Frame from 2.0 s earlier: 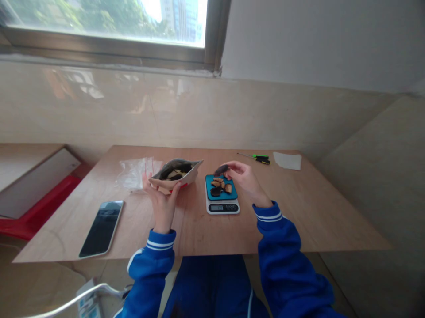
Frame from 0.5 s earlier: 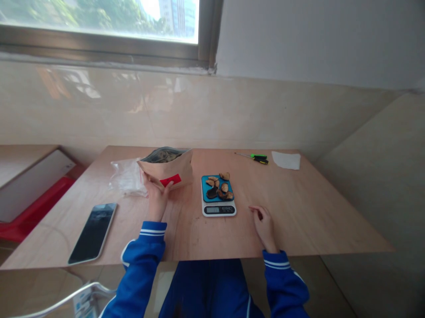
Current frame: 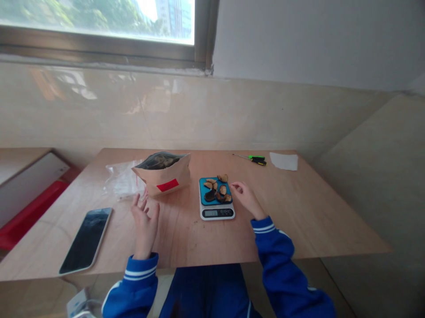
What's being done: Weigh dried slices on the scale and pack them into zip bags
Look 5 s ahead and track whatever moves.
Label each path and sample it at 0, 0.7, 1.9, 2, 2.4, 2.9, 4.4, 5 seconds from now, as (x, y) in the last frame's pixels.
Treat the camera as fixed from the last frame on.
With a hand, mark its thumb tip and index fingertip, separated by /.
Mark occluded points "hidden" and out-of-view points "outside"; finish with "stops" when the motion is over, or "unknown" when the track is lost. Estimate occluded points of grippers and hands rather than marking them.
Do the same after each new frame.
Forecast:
clear zip bag: hidden hidden (131, 180) (129, 184) (174, 211) (181, 231) (192, 220) (191, 224)
curved dark-rimmed dried slice: (223, 191) hidden (259, 207) stops
handful of dried slices: (211, 193) (211, 193) (211, 193) (211, 193) (211, 193) (211, 193) (211, 193) (191, 230)
left hand: (159, 204)/(140, 193) (155, 219)/(148, 213) (132, 189)/(126, 182) (137, 202)/(128, 192) (183, 259)/(185, 245) (182, 245)/(184, 236) (184, 218)/(183, 212) (180, 221)/(176, 214)

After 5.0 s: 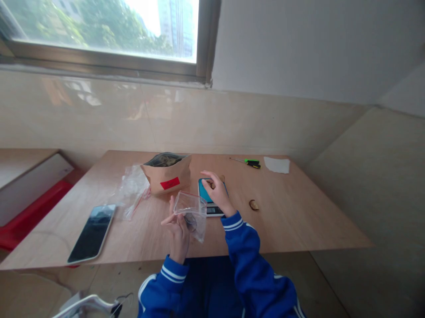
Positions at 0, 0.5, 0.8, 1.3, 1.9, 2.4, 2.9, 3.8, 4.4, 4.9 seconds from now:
clear zip bag: (191, 217) (188, 218) (190, 216) (189, 217) (188, 216) (201, 216) (198, 227) (203, 235) (202, 228) (207, 227)
handful of dried slices: (191, 223) (189, 223) (191, 222) (191, 224) (191, 222) (201, 223) (196, 234) (203, 239) (202, 232) (206, 231)
left hand: (181, 214)/(177, 209) (178, 215)/(173, 208) (180, 211)/(177, 206) (178, 212)/(176, 211) (178, 213)/(175, 212) (181, 210)/(183, 210) (171, 215)/(175, 219) (170, 223)/(172, 224) (181, 218)/(182, 217) (181, 220)/(181, 215)
right hand: (201, 182)/(198, 176) (206, 186)/(205, 179) (199, 185)/(193, 177) (215, 179)/(215, 172) (199, 209)/(204, 196) (219, 206)/(216, 206) (227, 213)/(219, 212) (237, 210)/(234, 211) (228, 209)/(225, 209) (232, 212)/(231, 213)

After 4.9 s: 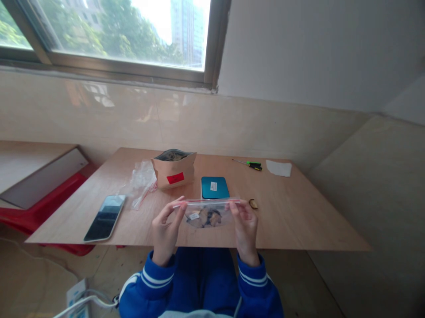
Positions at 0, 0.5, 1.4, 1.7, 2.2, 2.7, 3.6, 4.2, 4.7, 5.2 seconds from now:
clear zip bag: (207, 215) (206, 217) (207, 222) (206, 224) (205, 221) (204, 223) (203, 224) (246, 185) stops
curved dark-rimmed dried slice: (254, 204) (254, 204) (254, 204) (254, 204) (254, 204) (254, 204) (254, 204) (254, 204) (253, 204) (229, 185)
handful of dried slices: (207, 218) (206, 219) (208, 222) (207, 226) (206, 224) (205, 224) (204, 228) (247, 189) stops
left hand: (185, 207)/(185, 204) (188, 207)/(191, 207) (195, 210)/(197, 210) (198, 211)/(199, 209) (198, 211)/(198, 208) (197, 212)/(199, 212) (201, 213)/(201, 213) (180, 205)/(185, 204) (170, 196)/(173, 193) (170, 169)/(167, 156)
right hand: (230, 202)/(230, 204) (225, 204)/(222, 201) (225, 206)/(222, 204) (218, 209)/(215, 210) (214, 206)/(212, 204) (215, 210)/(212, 208) (204, 211)/(203, 212) (249, 175)/(254, 179) (255, 193)/(257, 194) (228, 184)/(229, 182)

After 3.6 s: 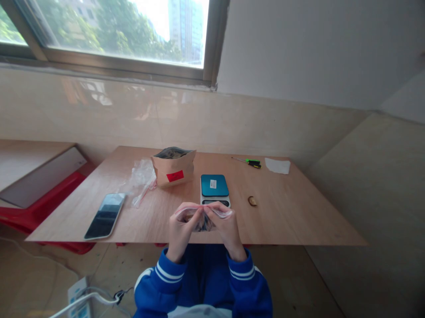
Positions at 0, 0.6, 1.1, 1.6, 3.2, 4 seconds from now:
kraft paper pouch with red label: (174, 166) (174, 166) (174, 166) (174, 166) (177, 184) (181, 180)
clear zip bag: (204, 219) (245, 181) stops
curved dark-rimmed dried slice: (252, 201) (252, 201) (252, 200) (229, 181) (214, 181) hidden
handful of dried slices: (205, 223) (246, 186) stops
left hand: (201, 210)/(201, 210) (180, 202)/(185, 201) (170, 194)/(173, 190) (170, 167)/(167, 154) (178, 196)/(165, 180) (175, 190)/(165, 178)
right hand: (204, 208)/(203, 209) (248, 172)/(253, 177) (254, 190)/(256, 191) (228, 181)/(228, 179) (177, 185)/(171, 183) (215, 179)/(215, 178)

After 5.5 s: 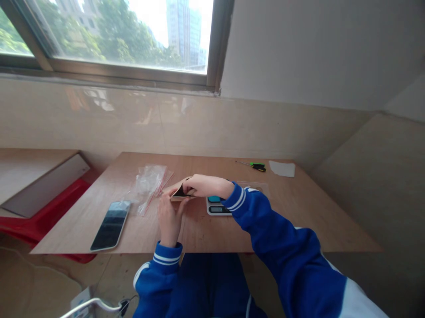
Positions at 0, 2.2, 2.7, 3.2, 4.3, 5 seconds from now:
kraft paper pouch with red label: (179, 190) (179, 189) (180, 191) (180, 192) (185, 176) (185, 174)
long dark dried slice: hidden hidden hidden hidden (228, 171) (225, 182)
brown dried slice: hidden hidden hidden hidden (241, 170) (239, 179)
left hand: (188, 198)/(177, 189) (186, 198)/(177, 191) (186, 200)/(178, 193) (185, 202)/(176, 194) (177, 177)/(169, 179) (175, 178)/(168, 180)
right hand: (187, 195)/(186, 195) (171, 197)/(170, 198) (181, 200)/(175, 203) (195, 198)/(187, 203) (238, 172)/(239, 169) (234, 181)/(236, 179)

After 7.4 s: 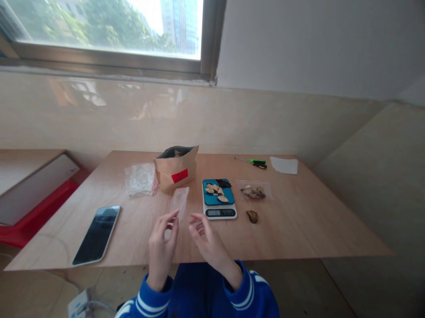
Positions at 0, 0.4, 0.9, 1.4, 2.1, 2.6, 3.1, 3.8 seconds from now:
clear zip bag: (177, 208) (189, 211) (183, 208) (182, 208) (194, 212) (195, 214) (189, 219) hidden
left hand: (174, 221)/(176, 211) (193, 233)/(193, 214) (171, 218)/(169, 207) (175, 219)/(172, 212) (191, 215)/(186, 211) (187, 214)/(184, 213) (184, 216)/(179, 218) unknown
right hand: (193, 225)/(191, 217) (196, 221)/(192, 217) (209, 212)/(208, 203) (221, 194)/(216, 184) (217, 185)/(216, 176) (200, 189)/(195, 184) (211, 193)/(209, 181) (202, 205)/(200, 192)

